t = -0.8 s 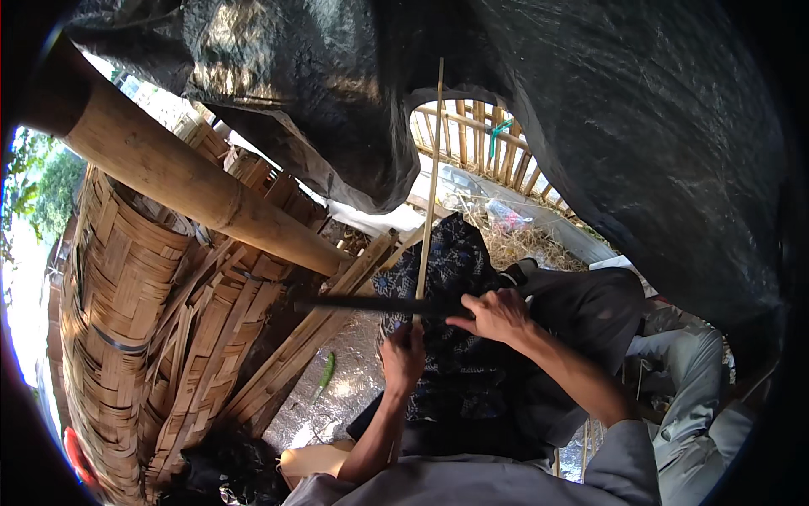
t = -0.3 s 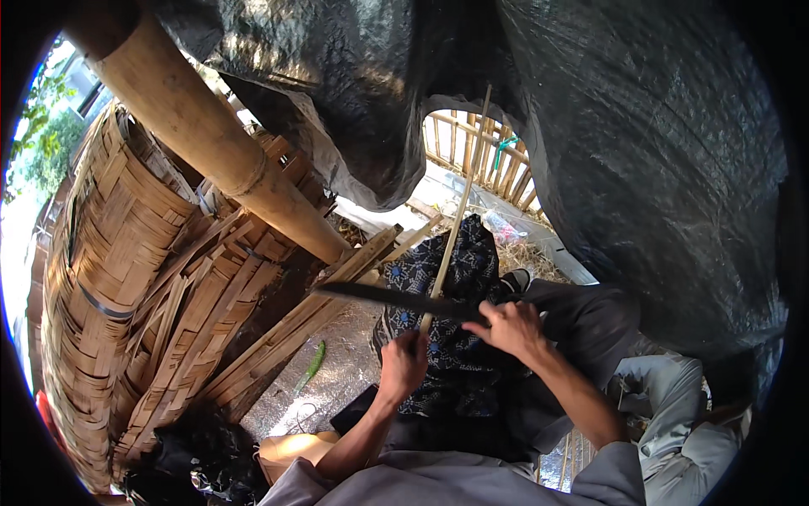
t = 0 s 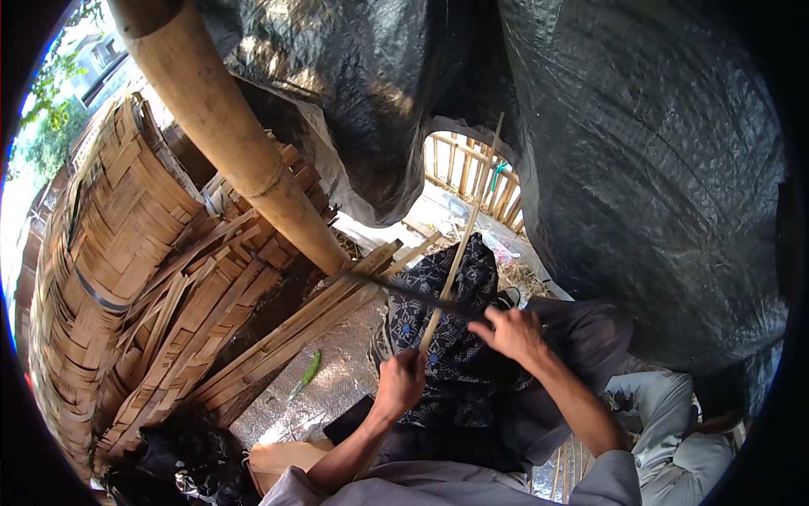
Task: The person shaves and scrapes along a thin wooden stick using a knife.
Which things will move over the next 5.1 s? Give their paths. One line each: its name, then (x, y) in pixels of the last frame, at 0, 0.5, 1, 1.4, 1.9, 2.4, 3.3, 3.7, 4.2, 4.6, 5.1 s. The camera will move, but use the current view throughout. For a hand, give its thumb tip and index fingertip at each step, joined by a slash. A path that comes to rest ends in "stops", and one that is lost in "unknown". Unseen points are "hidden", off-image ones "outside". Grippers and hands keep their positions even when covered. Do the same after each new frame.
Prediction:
thin bamboo stick: (451, 276) (459, 286) (453, 309) (459, 302) (447, 286) (452, 279) (438, 258) (410, 236) (460, 245) (463, 252) (464, 234)
long dark-bladed knife: (430, 300) (424, 329) (427, 325) (449, 300) (428, 308) (434, 302) (449, 300) (408, 301) (420, 314) (432, 296) (446, 266)
left hand: (422, 355)/(420, 359) (425, 367)/(424, 369) (426, 360)/(426, 364) (428, 372)/(425, 373) (410, 359)/(410, 362) (401, 370)/(400, 370) (391, 368)/(391, 362) (394, 350)/(401, 350) (446, 339)/(448, 353) (440, 350)/(442, 354) (437, 328)/(432, 335)
right hand: (471, 327)/(494, 322) (475, 351)/(500, 342) (475, 362)/(500, 352) (494, 341)/(520, 331) (471, 342)/(497, 329) (479, 347)/(505, 341) (508, 330)/(533, 314) (502, 338)/(519, 316) (473, 347)/(488, 322) (481, 329)/(505, 308) (501, 295)/(504, 266)

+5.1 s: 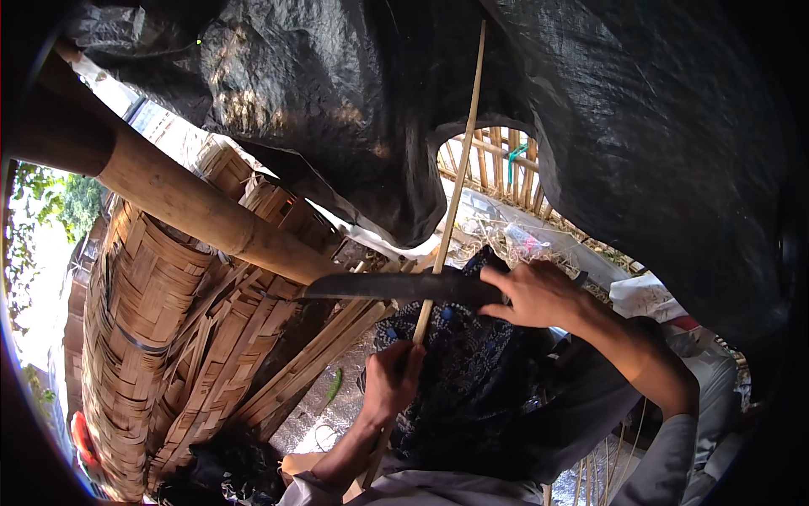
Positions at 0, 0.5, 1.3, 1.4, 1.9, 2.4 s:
long dark-bladed knife: (423, 287) (409, 304) (432, 253) (429, 258) (431, 257) (416, 289)
left hand: (419, 349)/(419, 355) (427, 342)/(429, 352) (431, 348)/(431, 357) stops
right hand: (484, 312)/(488, 279) (476, 325)/(496, 304) (479, 281)/(512, 265) (484, 282)/(515, 265) (487, 281)/(512, 258) (470, 308)/(506, 289)

